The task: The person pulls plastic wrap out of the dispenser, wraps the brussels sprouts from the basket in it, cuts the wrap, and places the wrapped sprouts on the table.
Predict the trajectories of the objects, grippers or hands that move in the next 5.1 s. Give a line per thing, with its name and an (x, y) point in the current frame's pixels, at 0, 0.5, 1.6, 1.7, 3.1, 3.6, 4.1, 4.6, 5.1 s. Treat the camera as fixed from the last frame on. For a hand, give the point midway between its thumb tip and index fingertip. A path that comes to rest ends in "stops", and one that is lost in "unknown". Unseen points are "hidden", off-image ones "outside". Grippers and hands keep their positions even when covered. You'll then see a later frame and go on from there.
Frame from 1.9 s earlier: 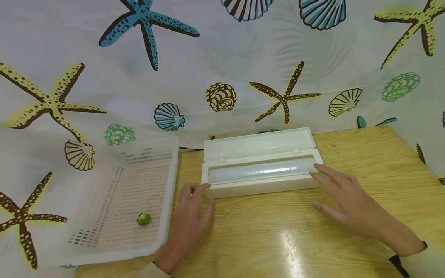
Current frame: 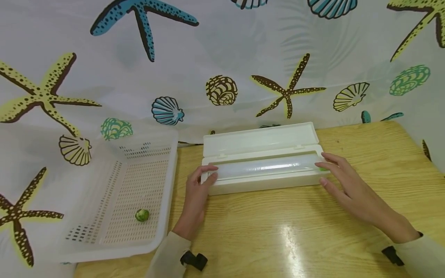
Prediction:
left hand: (207, 168) (207, 166) (205, 158) (205, 157) (204, 154) stops
right hand: (297, 169) (298, 167) (291, 163) (289, 162) (292, 157) (292, 153) (292, 151) stops

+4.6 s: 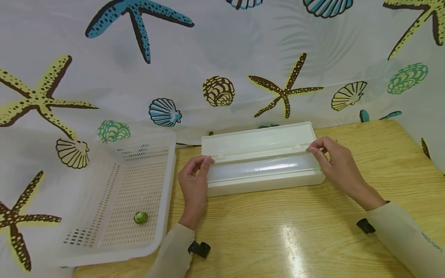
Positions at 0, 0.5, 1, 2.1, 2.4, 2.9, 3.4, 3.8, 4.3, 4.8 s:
left hand: (200, 155) (199, 155) (197, 156) (196, 154) (196, 154) (195, 155) (194, 155) (192, 155) stops
right hand: (290, 149) (291, 148) (293, 146) (292, 145) (293, 145) (294, 146) (297, 144) (298, 144) (300, 143) (302, 141)

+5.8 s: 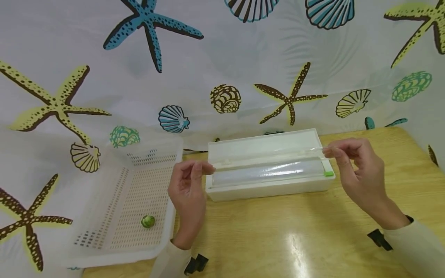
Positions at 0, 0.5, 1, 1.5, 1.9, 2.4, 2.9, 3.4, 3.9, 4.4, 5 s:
clear plastic wrap sheet: (268, 164) (267, 167) (268, 171) (270, 178) (270, 189) (269, 200) (270, 207) (273, 213) (273, 215) stops
left hand: (191, 161) (188, 163) (187, 170) (187, 182) (190, 193) (194, 202) (206, 218) (213, 230) (212, 239) (213, 258) (213, 242)
right hand: (311, 146) (317, 150) (322, 155) (319, 166) (317, 187) (309, 208) (308, 216) (312, 223) (315, 231) (315, 239) (309, 234)

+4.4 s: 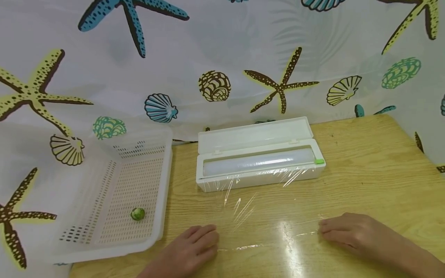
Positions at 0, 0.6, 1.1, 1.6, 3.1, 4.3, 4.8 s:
left hand: (204, 249) (204, 233) (207, 243) (203, 234) (135, 185) (136, 193) (138, 201)
right hand: (304, 227) (298, 222) (302, 227) (306, 218) (300, 158) (295, 153) (294, 153)

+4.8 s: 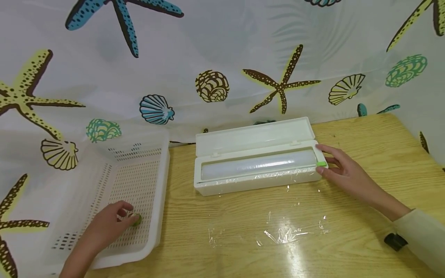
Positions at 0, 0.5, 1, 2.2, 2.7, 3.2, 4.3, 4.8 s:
green brussels sprout: (136, 220) (133, 215) (122, 204) (117, 192) (131, 190) (150, 192) (211, 212) (233, 214)
left hand: (134, 205) (134, 205) (124, 193) (118, 183) (132, 183) (146, 186) (204, 205) (222, 207)

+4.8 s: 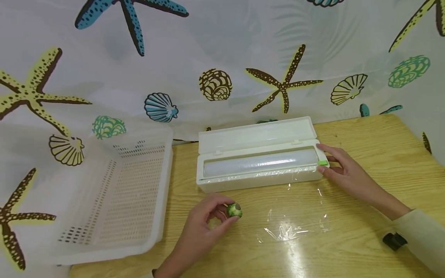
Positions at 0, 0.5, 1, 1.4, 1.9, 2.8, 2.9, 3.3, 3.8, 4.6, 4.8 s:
green brussels sprout: (234, 211) (253, 220) (266, 229) (270, 231) (273, 231) stops
left hand: (224, 204) (241, 214) (254, 222) (256, 222) (254, 221) (236, 224) (233, 224) (213, 230) (209, 233) stops
right hand: (297, 154) (297, 154) (297, 154) (298, 153) (298, 154) (305, 159) (309, 159) (312, 180) (300, 220) (301, 224) (303, 224)

